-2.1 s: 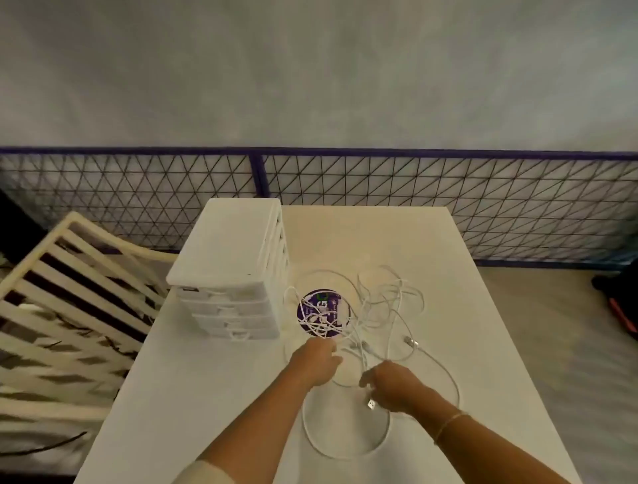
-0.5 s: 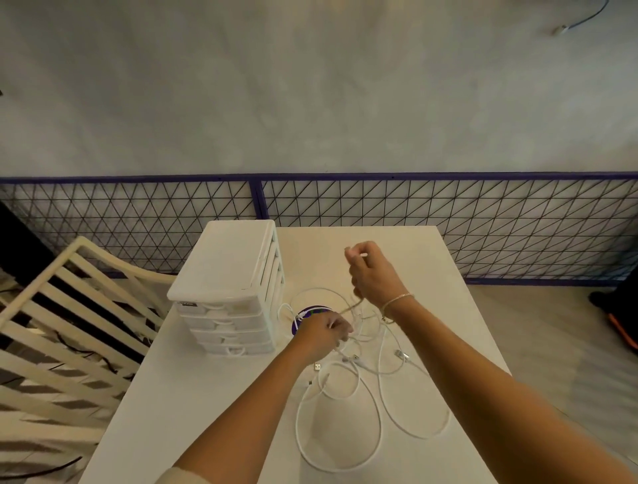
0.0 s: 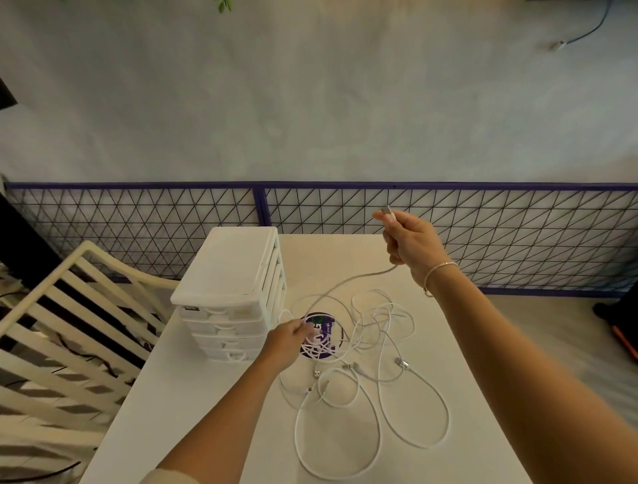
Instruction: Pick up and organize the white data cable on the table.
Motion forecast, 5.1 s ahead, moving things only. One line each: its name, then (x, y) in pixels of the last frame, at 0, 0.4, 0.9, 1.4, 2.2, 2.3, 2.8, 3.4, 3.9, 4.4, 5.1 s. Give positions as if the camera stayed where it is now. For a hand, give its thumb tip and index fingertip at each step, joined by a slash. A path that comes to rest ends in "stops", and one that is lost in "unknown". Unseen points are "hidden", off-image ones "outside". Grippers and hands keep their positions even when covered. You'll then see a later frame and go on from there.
white data cable: (321, 298) (336, 323) (360, 375) (382, 401) (372, 375) (368, 368) (345, 356) (367, 339) (373, 331) (388, 330) (409, 318)
white data cable: (382, 319) (382, 319) (382, 319) (382, 319) (381, 312) (378, 317) (374, 334) (364, 328) (348, 310) (342, 309) (386, 290)
left hand: (311, 321)/(315, 338) (339, 287)/(343, 310) (349, 377)/(343, 389) (356, 377)/(359, 372) (393, 336)/(385, 326) (389, 320)/(379, 308) (351, 251)/(379, 269) (367, 308)/(374, 316) (354, 252)/(363, 259) (359, 260)/(355, 253) (332, 291)/(339, 303)
right hand: (384, 212)/(370, 218) (370, 228)/(360, 242) (379, 302)/(379, 321) (394, 332)/(396, 349) (392, 320)/(393, 334) (386, 313)/(387, 327) (367, 256)/(365, 276) (373, 192)/(364, 217) (352, 237)/(359, 234) (350, 245)/(364, 246) (399, 205)/(403, 207)

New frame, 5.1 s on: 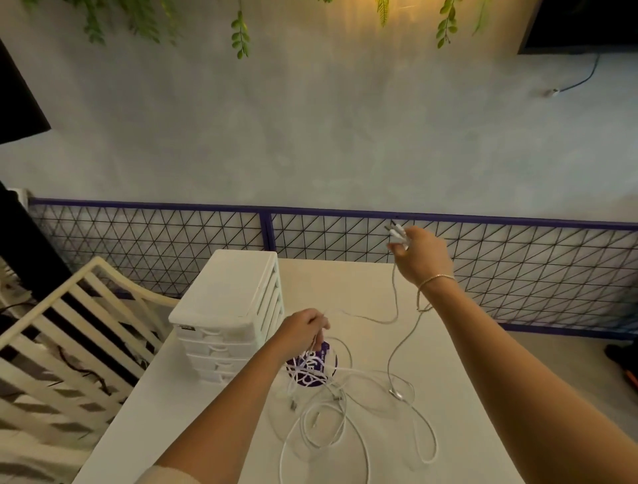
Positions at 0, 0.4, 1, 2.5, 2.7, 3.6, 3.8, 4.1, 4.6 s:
white data cable: (397, 349) (390, 352) (370, 337) (384, 366) (398, 391) (386, 406) (383, 405) (375, 392) (362, 367)
white data cable: (374, 319) (349, 325) (333, 292) (363, 348) (370, 365) hidden hidden hidden hidden
white data cable: hidden hidden hidden hidden hidden (337, 394) (335, 391) (331, 357) (331, 341)
left hand: (323, 318)/(330, 330) (346, 281)/(351, 290) (294, 334)/(292, 353) (303, 353)/(305, 359) (305, 375)/(304, 385) (321, 375)/(318, 374) (323, 372)/(328, 379) (333, 325)/(329, 321) (342, 294)/(332, 286)
right hand: (389, 238)/(394, 240) (341, 271)/(359, 288) (363, 238)/(376, 253) (355, 286)/(369, 287) (367, 330)/(381, 332) (361, 348)/(371, 359) (356, 344)/(363, 352) (351, 322)/(353, 330) (337, 286)/(331, 298)

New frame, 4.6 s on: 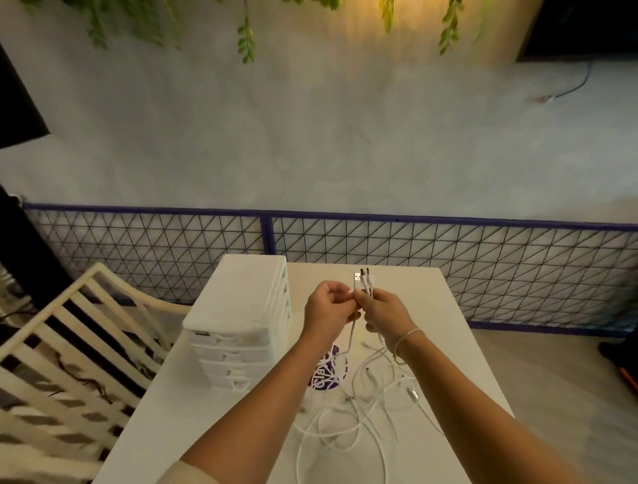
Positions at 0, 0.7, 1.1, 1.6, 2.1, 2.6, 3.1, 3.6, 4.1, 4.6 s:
white data cable: (383, 369) (382, 344) (384, 354) (389, 356) (403, 331) (401, 356) (389, 350) (390, 313) (400, 351) (394, 355)
white data cable: (350, 344) (352, 331) (327, 342) (344, 334) (339, 304) (339, 333) (341, 313) (336, 295) (407, 218) (343, 305)
left hand: (360, 297)/(350, 290) (316, 363)/(327, 372) (336, 307)/(345, 313) (339, 309)/(344, 311) (313, 343)/(314, 350) (348, 295)/(350, 300) (347, 330)/(331, 316) (310, 350)/(310, 346) (340, 292)/(345, 300) (332, 342)/(338, 327)
right hand: (354, 289)/(349, 301) (393, 228)/(385, 242) (340, 281)/(342, 281) (350, 272)/(363, 276) (385, 224)/(394, 234) (351, 283)/(365, 297) (366, 255)/(370, 268) (391, 207)/(390, 225) (351, 278)/(350, 258) (362, 272)/(377, 288)

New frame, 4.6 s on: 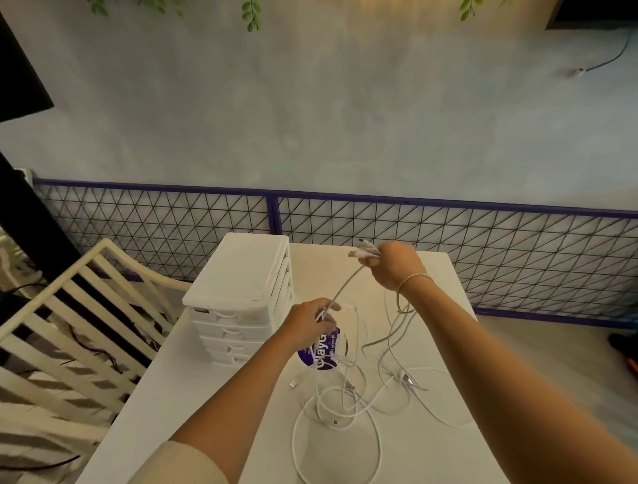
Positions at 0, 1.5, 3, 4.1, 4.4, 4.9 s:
white data cable: (394, 339) (405, 383) (389, 354) (373, 330) (379, 308) (382, 315)
white data cable: hidden (325, 355) (329, 343) (342, 337) (347, 317) (324, 333)
left hand: (332, 324)/(339, 310) (296, 372)/(293, 370) (323, 310)/(321, 314) (361, 267)/(371, 288) (359, 306)/(357, 326) (332, 291)/(335, 310)
right hand: (364, 254)/(379, 270) (374, 323)/(371, 332) (355, 284)/(360, 292) (357, 236)/(348, 249) (373, 207)/(366, 223) (342, 245)/(345, 251)

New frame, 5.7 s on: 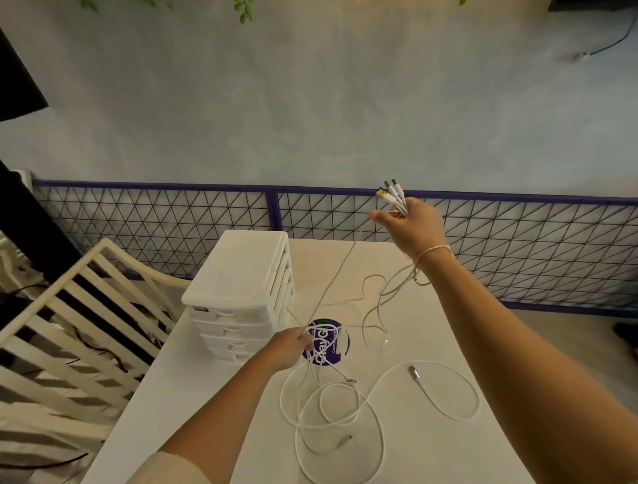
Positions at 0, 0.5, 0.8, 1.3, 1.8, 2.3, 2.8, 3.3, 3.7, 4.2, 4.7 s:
white data cable: (389, 294) (386, 323) (389, 320) (389, 317) (379, 341) (378, 331) (380, 327) (388, 345) (383, 346) (381, 341) (380, 341)
white data cable: (324, 299) (332, 335) (327, 341) (316, 315) (329, 344) (327, 334) (325, 326) (339, 328) (343, 328) (333, 324) (338, 324)
left hand: (309, 332)/(312, 350) (339, 269)/(346, 283) (340, 267)/(346, 283) (306, 321)/(308, 341) (333, 284)/(339, 292) (327, 308)/(327, 324) (328, 319)/(328, 326) (333, 289)/(335, 297) (329, 312)/(336, 308) (333, 294)/(331, 292) (341, 297)/(322, 300)
right hand: (369, 208)/(389, 219) (328, 256)/(336, 270) (335, 257)/(351, 264) (382, 221)/(383, 234) (327, 272)/(333, 281) (341, 259)/(350, 264) (359, 243)/(361, 246) (333, 279)/(345, 282) (332, 274)/(345, 278) (337, 269)/(348, 275) (337, 268)/(350, 276)

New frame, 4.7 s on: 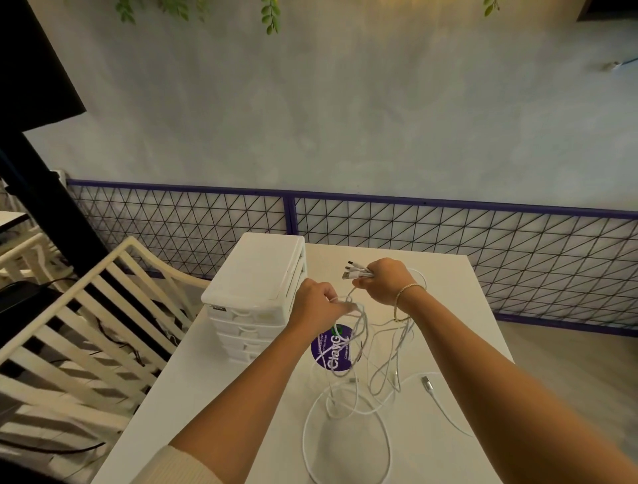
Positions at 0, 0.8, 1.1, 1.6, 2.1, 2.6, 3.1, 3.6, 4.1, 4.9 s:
white data cable: (394, 349) (393, 346) (395, 342) (395, 342) (395, 342) (392, 322) (396, 314) (401, 282) (413, 295) (427, 325)
white data cable: (352, 329) (351, 337) (357, 342) (357, 338) (356, 332) (349, 307) (355, 307) (373, 352) (363, 334) (368, 343)
left hand: (356, 302)/(337, 305) (350, 300)/(354, 302) (351, 305)/(344, 287) (342, 290)/(339, 277) (343, 287)/(332, 276) (318, 331)/(317, 324) (313, 313)/(311, 300) (388, 315)/(394, 309) (348, 288)/(356, 298) (368, 366)/(367, 365)
right hand: (353, 274)/(366, 282) (351, 271)/(362, 280) (352, 270)/(365, 278) (349, 278)/(363, 273) (352, 292)/(357, 292) (363, 255)/(367, 259) (365, 234)/(374, 247) (370, 191)/(368, 203) (389, 198)/(392, 208) (398, 249)/(404, 263)

